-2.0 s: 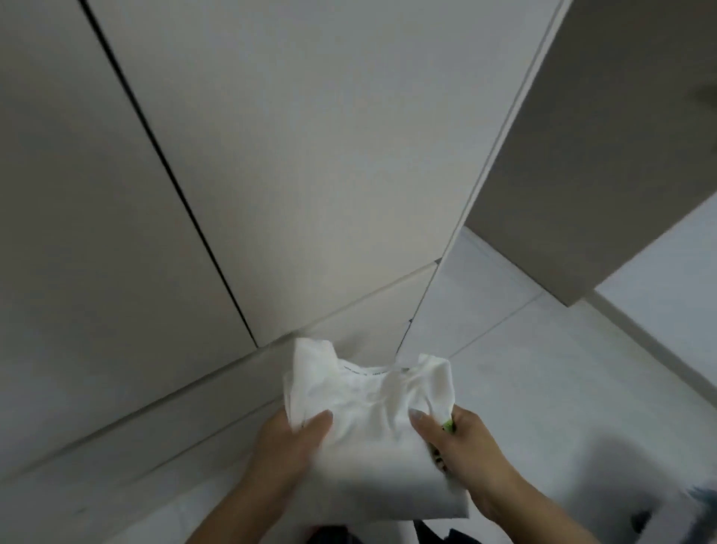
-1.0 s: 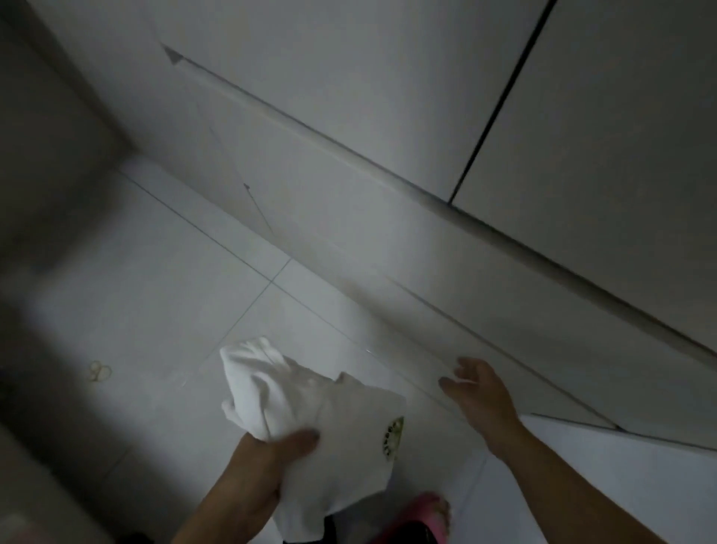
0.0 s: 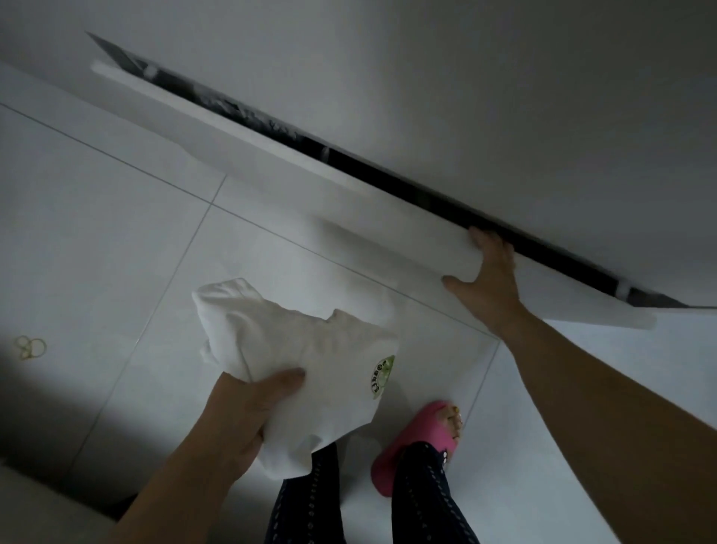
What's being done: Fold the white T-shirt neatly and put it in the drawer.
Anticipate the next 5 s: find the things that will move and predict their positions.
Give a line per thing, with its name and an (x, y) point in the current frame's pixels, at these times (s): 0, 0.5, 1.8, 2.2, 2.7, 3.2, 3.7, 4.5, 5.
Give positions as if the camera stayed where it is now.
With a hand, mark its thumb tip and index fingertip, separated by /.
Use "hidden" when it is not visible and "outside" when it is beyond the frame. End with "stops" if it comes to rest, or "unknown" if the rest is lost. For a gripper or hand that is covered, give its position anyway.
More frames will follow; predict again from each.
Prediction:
white T-shirt: (303, 370) (283, 399) (474, 309) (474, 282) (473, 283) (470, 281) (471, 278) (478, 274) (481, 274)
white wardrobe drawer: (353, 204) (336, 261) (439, 326) stops
left hand: (303, 381)/(297, 344) (281, 415)/(276, 374) (467, 292)/(465, 274) (428, 266)/(420, 265) (455, 220)/(442, 220) (451, 223)/(443, 195) (457, 289)/(459, 241) (450, 311)/(437, 265) (448, 315)/(436, 270)
right hand: (441, 276)/(471, 225) (409, 380)/(424, 324) (511, 308)/(507, 302) (513, 307)/(525, 307) unknown

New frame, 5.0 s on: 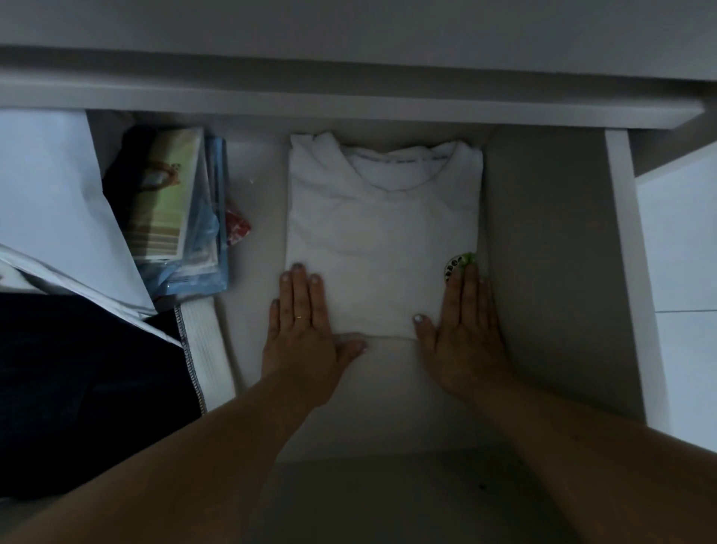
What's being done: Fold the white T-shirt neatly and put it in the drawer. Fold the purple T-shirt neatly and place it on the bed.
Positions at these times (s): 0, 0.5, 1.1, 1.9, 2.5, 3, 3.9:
white wardrobe drawer: (342, 398) (342, 398) (342, 398) (57, 486) outside (160, 184) hidden
left hand: (362, 330)/(305, 269) (370, 194)/(328, 135) (335, 239)/(311, 199) outside outside (138, 227)/(48, 111) unknown
right hand: (417, 311)/(458, 264) (412, 186)/(441, 148) (373, 244)/(389, 203) outside (377, 293)/(406, 269) (334, 230)/(372, 153) unknown

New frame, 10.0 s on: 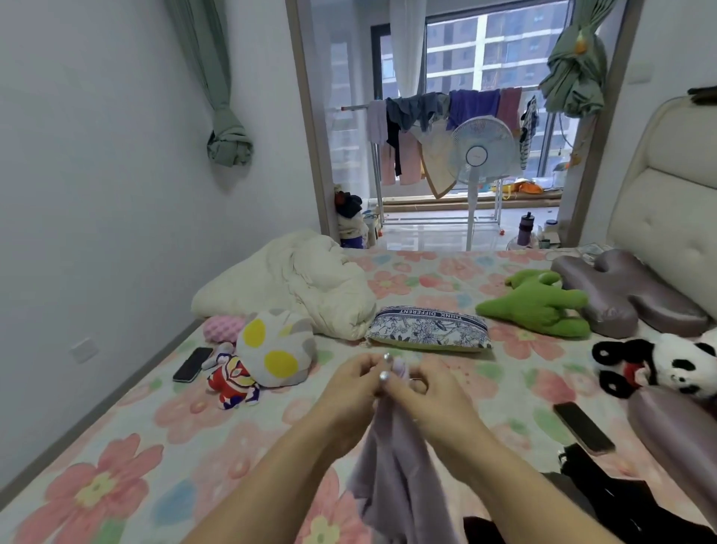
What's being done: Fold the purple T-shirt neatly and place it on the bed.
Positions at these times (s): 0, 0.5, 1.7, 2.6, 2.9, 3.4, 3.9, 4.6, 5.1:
purple T-shirt: (398, 477) (365, 493) (231, 418) (225, 393) (214, 380) (211, 388) (138, 393) (145, 394) (174, 379)
left hand: (396, 363)/(399, 373) (367, 413)/(384, 415) (129, 302)/(142, 301) (122, 290)/(99, 299) (122, 284)/(124, 299) (135, 301)/(133, 304) (143, 280)/(151, 277) (177, 292)/(166, 295) (97, 235)/(97, 232)
right hand: (377, 380)/(383, 387) (376, 389)/(354, 369) (333, 346)/(331, 328) (361, 326)/(360, 316) (349, 290)/(345, 280) (340, 324)/(331, 310) (357, 288)/(350, 284) (191, 353)/(216, 320) (322, 378)/(315, 375)

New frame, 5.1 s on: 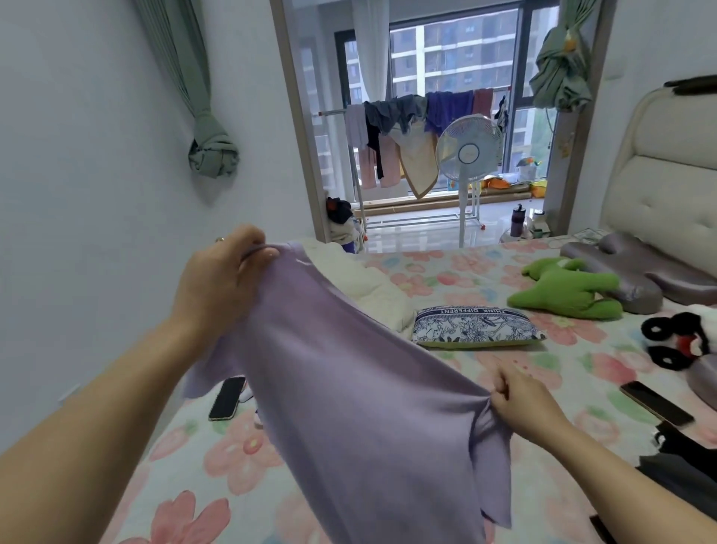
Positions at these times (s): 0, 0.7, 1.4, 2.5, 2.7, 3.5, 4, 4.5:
purple T-shirt: (370, 421) (372, 439) (387, 493) (391, 442) (398, 459) outside outside (398, 536)
left hand: (269, 248)/(266, 244) (220, 314)/(214, 328) (260, 348)/(273, 355) (241, 351)/(233, 366) (287, 373)/(282, 376) outside (315, 490)/(301, 466) (329, 435)/(320, 440)
right hand: (497, 392)/(498, 390) (509, 422)/(498, 408) (533, 436)/(513, 414) (558, 336)/(559, 341) (496, 368)/(502, 371) outside (464, 488)/(473, 474) (451, 432)/(460, 431)

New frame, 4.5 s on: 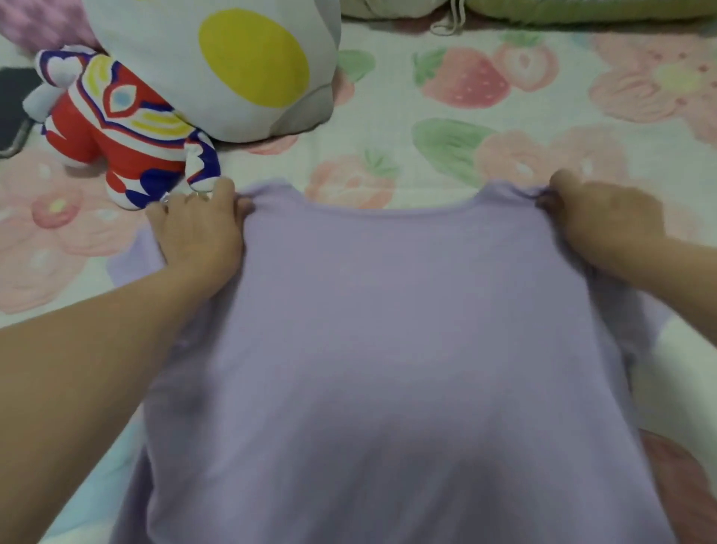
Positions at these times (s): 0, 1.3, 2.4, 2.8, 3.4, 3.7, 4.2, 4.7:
purple T-shirt: (398, 393) (403, 378) (419, 400) (410, 378) (411, 397) (414, 422) (409, 435) (405, 427)
left hand: (240, 192)/(219, 204) (194, 277)/(147, 225) outside outside outside outside (136, 444)/(93, 392) (206, 328)/(159, 286)
right hand: (542, 192)/(559, 191) (594, 265)/(601, 268) outside outside outside outside (563, 437)/(585, 382) (587, 320)/(610, 283)

